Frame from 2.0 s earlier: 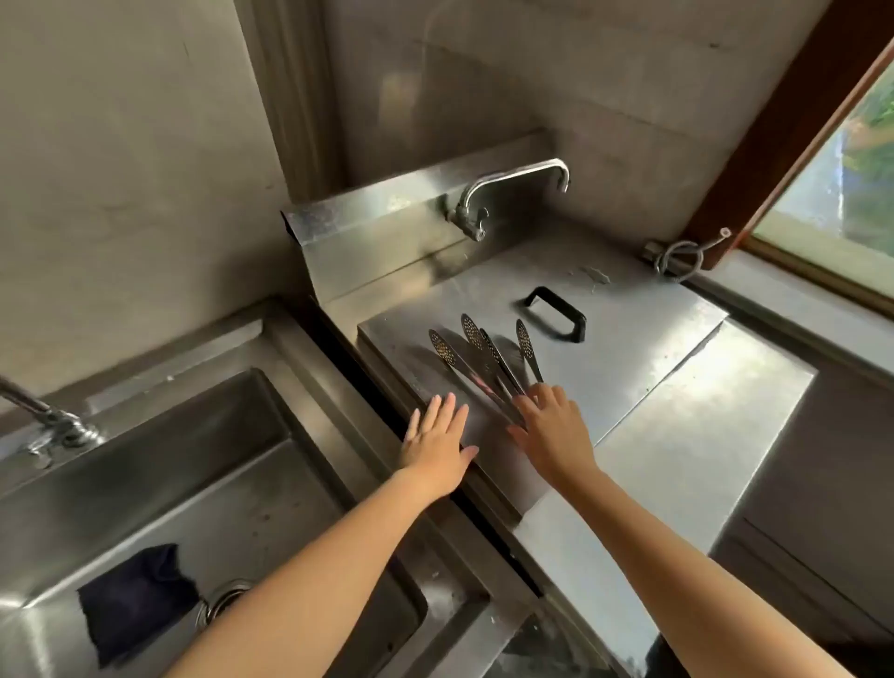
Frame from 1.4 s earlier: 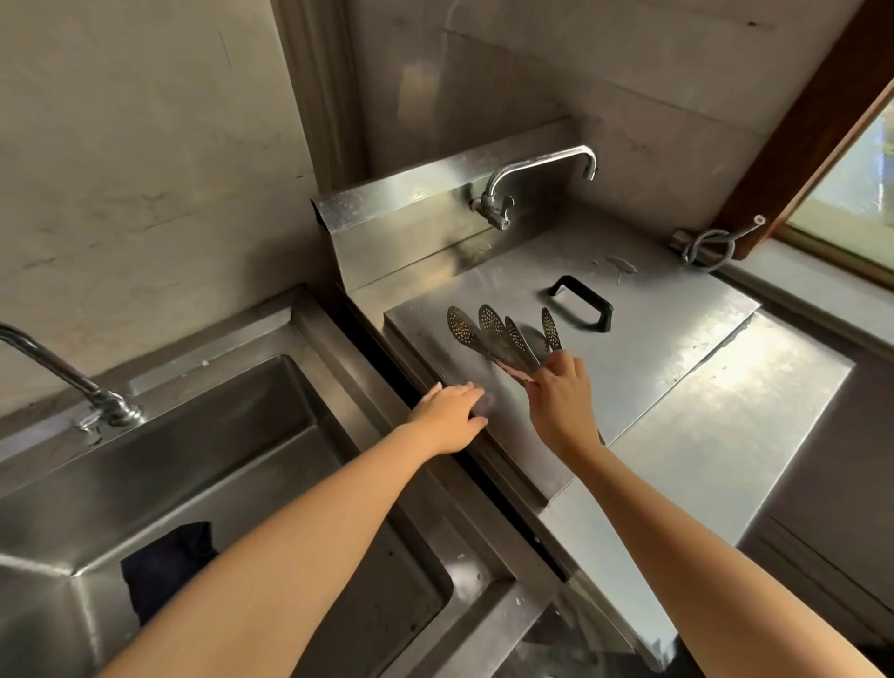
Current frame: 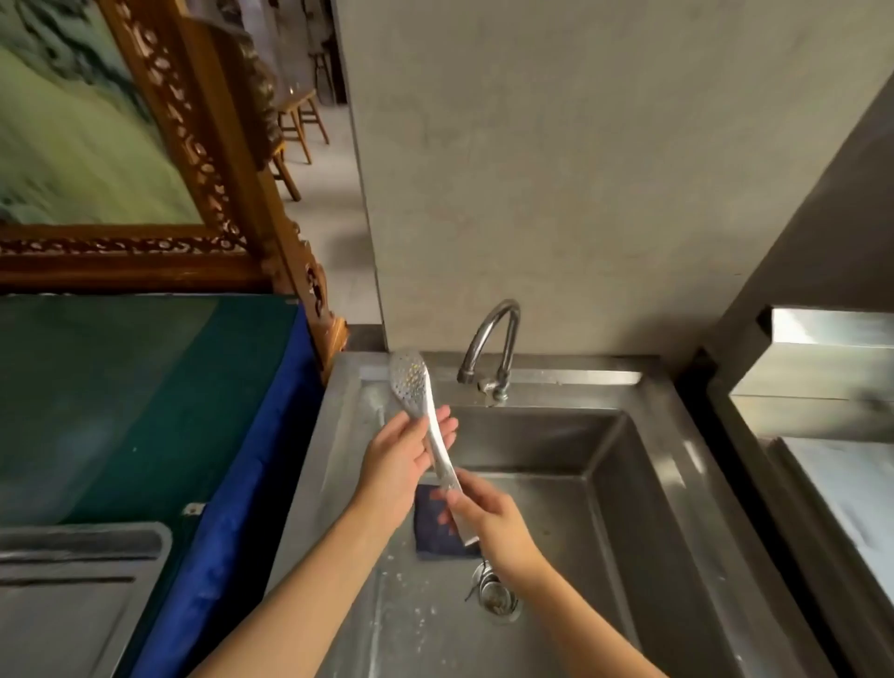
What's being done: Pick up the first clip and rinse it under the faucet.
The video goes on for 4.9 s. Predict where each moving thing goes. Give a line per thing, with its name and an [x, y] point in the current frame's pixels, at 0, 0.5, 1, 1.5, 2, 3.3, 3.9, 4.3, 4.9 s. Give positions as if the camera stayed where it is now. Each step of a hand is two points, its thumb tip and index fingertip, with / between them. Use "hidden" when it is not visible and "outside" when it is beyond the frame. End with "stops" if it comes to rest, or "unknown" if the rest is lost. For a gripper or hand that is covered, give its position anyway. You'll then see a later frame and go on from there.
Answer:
perforated metal tongs: [437, 445] [441, 469] [454, 483] [454, 486] [455, 486] [457, 482] [438, 472] [436, 467] [446, 474]
left hand: [426, 418]/[436, 402] [435, 436]/[444, 437] [454, 454]/[463, 453] [456, 457]/[464, 454] [458, 458]/[466, 456] [458, 444]/[470, 452] [438, 440]/[453, 453] stops
right hand: [447, 495]/[435, 482] [482, 458]/[479, 451] [491, 406]/[486, 384] [489, 402]/[484, 387] [482, 395]/[482, 387] [466, 394]/[470, 408] [434, 425]/[448, 415] [438, 425]/[448, 413] [451, 396]/[458, 412]

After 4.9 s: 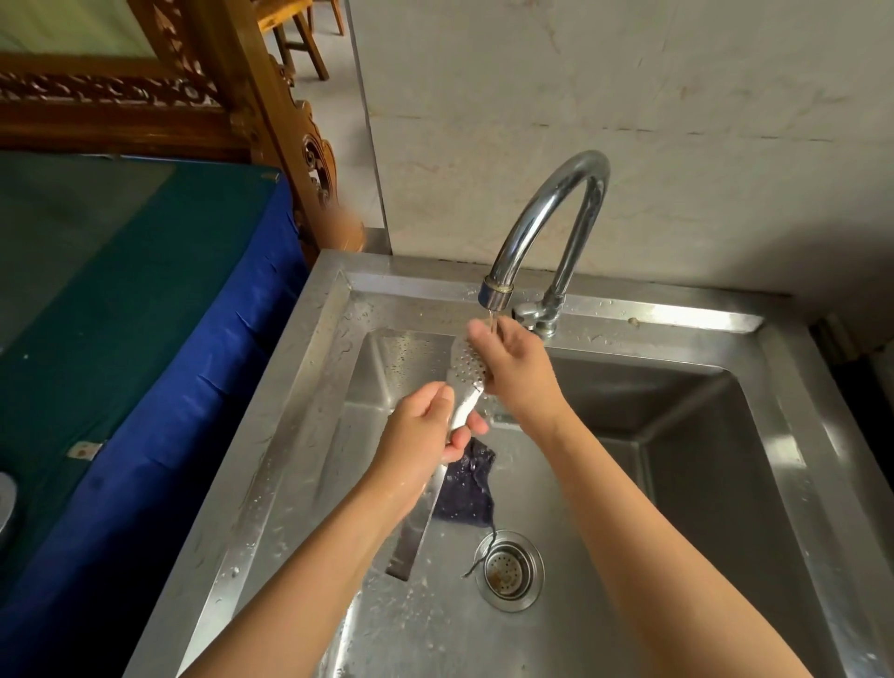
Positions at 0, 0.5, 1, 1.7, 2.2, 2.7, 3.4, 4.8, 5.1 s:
perforated metal tongs: [446, 447] [447, 450] [446, 445] [481, 428] [505, 441] [518, 431] [496, 450] [500, 451] [469, 441]
left hand: [446, 391]/[464, 412] [446, 395]/[467, 419] [462, 394]/[477, 412] [467, 289]/[482, 311] [500, 313]/[511, 338] [508, 326]/[515, 363] [480, 308]/[503, 327] [483, 331]/[496, 356] [476, 303]/[503, 330]
right hand: [467, 326]/[476, 351] [484, 311]/[476, 355] [495, 299]/[501, 348] [495, 308]/[489, 345] [515, 317]/[503, 366] [522, 307]/[515, 351] [494, 319]/[492, 349] [501, 307]/[486, 351] [491, 313]/[490, 349]

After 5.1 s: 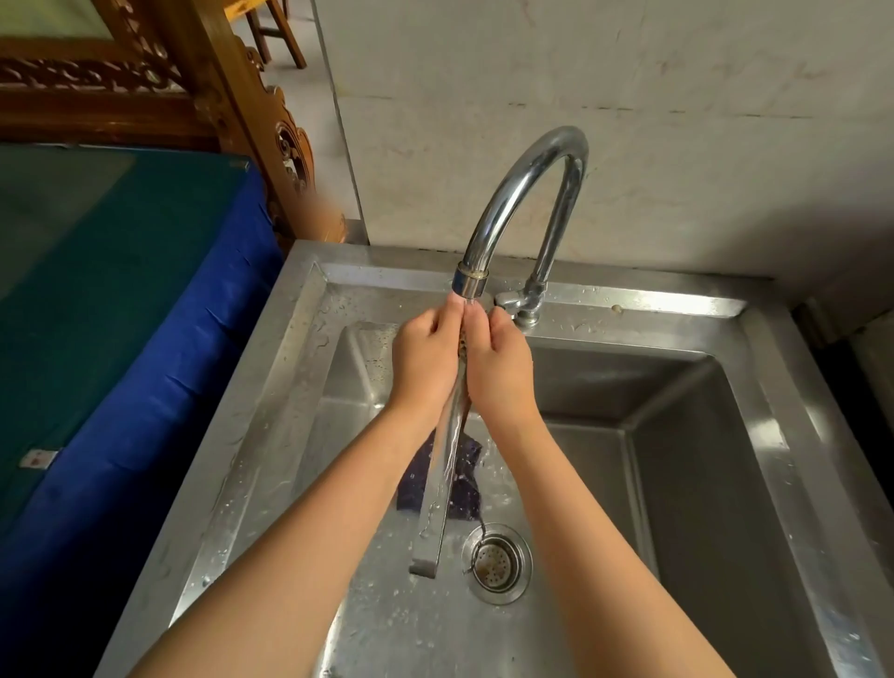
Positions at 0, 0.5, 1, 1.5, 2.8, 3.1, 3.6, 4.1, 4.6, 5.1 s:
perforated metal tongs: [448, 436] [470, 417] [449, 378] [465, 354] [473, 401] [476, 390] [496, 402] [492, 400] [488, 386] [491, 385]
left hand: [452, 292]/[481, 320] [471, 356]/[465, 387] [447, 335]/[457, 359] [458, 331]/[472, 317] [407, 327]/[417, 312] [480, 333]/[475, 322] [491, 322]/[487, 318] [488, 325]/[493, 304] [475, 302]/[485, 296] [489, 313]/[494, 316]
right hand: [469, 302]/[468, 339] [481, 270]/[476, 309] [460, 308]/[468, 336] [463, 390]/[451, 366] [470, 387]/[465, 415] [472, 390]/[473, 417] [488, 404]/[494, 433] [483, 397]/[500, 435] [477, 376]/[489, 409] [484, 375]/[493, 408]

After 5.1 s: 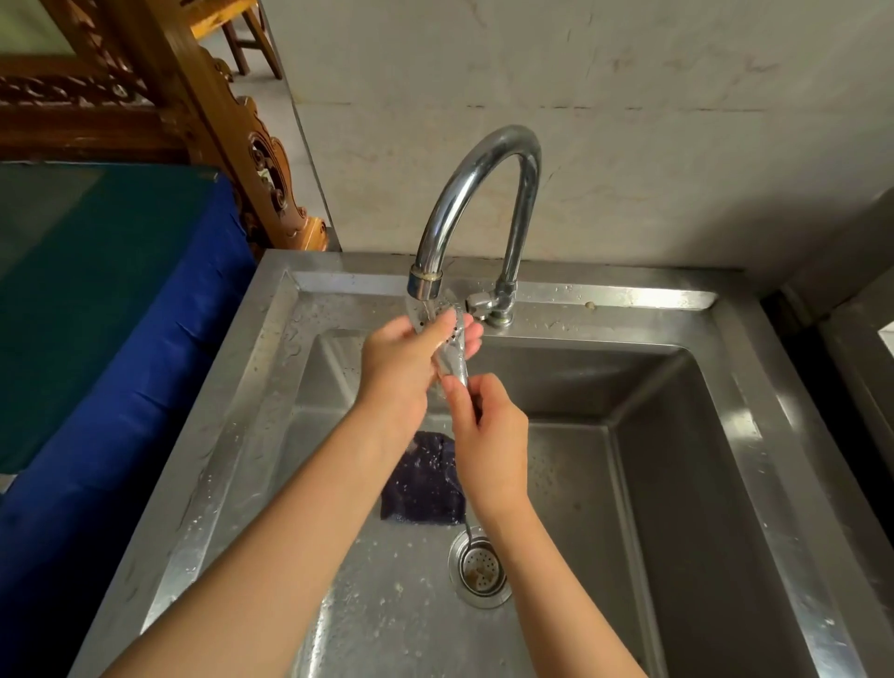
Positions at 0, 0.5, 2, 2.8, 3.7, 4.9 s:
perforated metal tongs: [458, 387] [456, 395] [440, 424] [422, 400] [404, 363] [448, 405]
left hand: [454, 315]/[458, 318] [429, 295]/[437, 295] [417, 309]/[439, 343] [428, 405]/[426, 389] [400, 402]/[396, 354] [451, 306]/[457, 315]
right hand: [450, 377]/[461, 410] [446, 388]/[457, 421] [442, 276]/[430, 319] [435, 287]/[420, 306] [416, 302]/[424, 330] [437, 324]/[417, 355]

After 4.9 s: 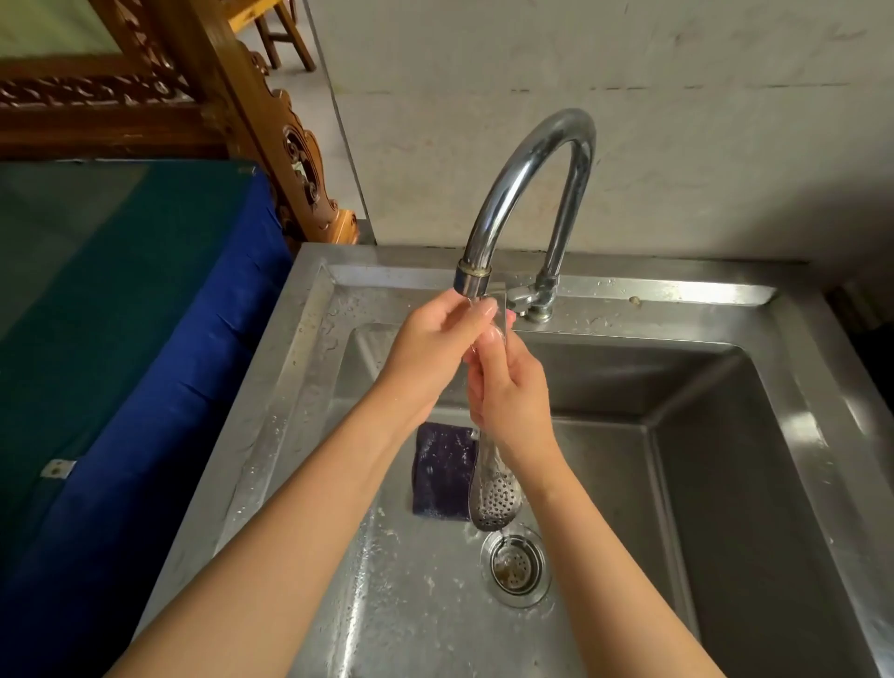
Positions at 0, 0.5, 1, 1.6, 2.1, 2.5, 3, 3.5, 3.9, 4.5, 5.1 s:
perforated metal tongs: [492, 405] [489, 418] [488, 413] [492, 387] [480, 361] [412, 319] [418, 328] [457, 318] [459, 359] [478, 387] [589, 413]
left hand: [495, 303]/[501, 312] [506, 261]/[508, 321] [494, 307]/[497, 339] [500, 287]/[493, 323] [462, 280]/[469, 286] [393, 251]/[406, 297] [434, 275]/[421, 325] [464, 282]/[477, 315] [461, 279]/[466, 279] [462, 285]/[480, 297] [595, 382]/[598, 403]
right hand: [480, 321]/[461, 354] [488, 331]/[455, 330] [470, 370]/[472, 422] [480, 382]/[485, 412] [490, 395]/[476, 409] [461, 368]/[451, 362] [494, 344]/[482, 393] [503, 356]/[474, 392] [462, 399]/[462, 424] [489, 412]/[478, 429] [606, 477]/[597, 491]

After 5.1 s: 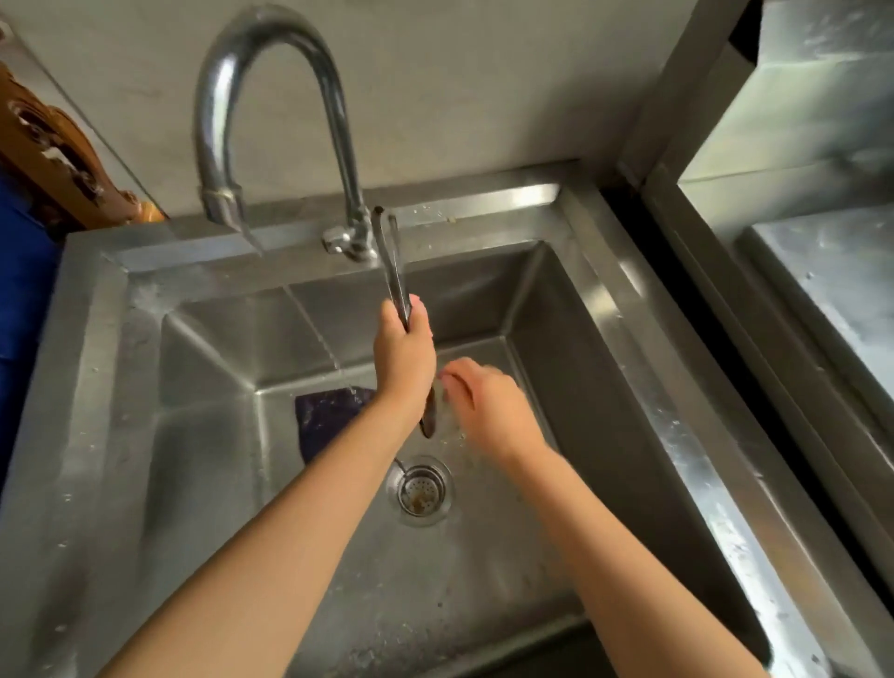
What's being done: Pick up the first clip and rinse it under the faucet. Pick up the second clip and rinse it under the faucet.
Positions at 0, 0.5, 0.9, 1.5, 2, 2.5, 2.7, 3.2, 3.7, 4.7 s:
perforated metal tongs: [405, 319] [514, 492] [526, 480] [527, 480] [548, 508] [548, 508] [548, 508] [548, 508] [548, 508] hidden
perforated metal tongs: hidden hidden hidden hidden outside outside outside outside [790, 385] [294, 357]
left hand: [415, 294]/[421, 312] [513, 460]/[483, 462] [524, 476]/[501, 474] [537, 477]/[498, 469] [548, 435]/[509, 426] outside outside outside [665, 303]/[682, 263] [280, 285]/[269, 271]
right hand: [445, 374]/[444, 390] [649, 417]/[631, 364] [654, 419]/[633, 366] [595, 447]/[630, 367] [629, 475]/[646, 402] outside outside outside [794, 472]/[752, 454] [308, 355]/[299, 387]

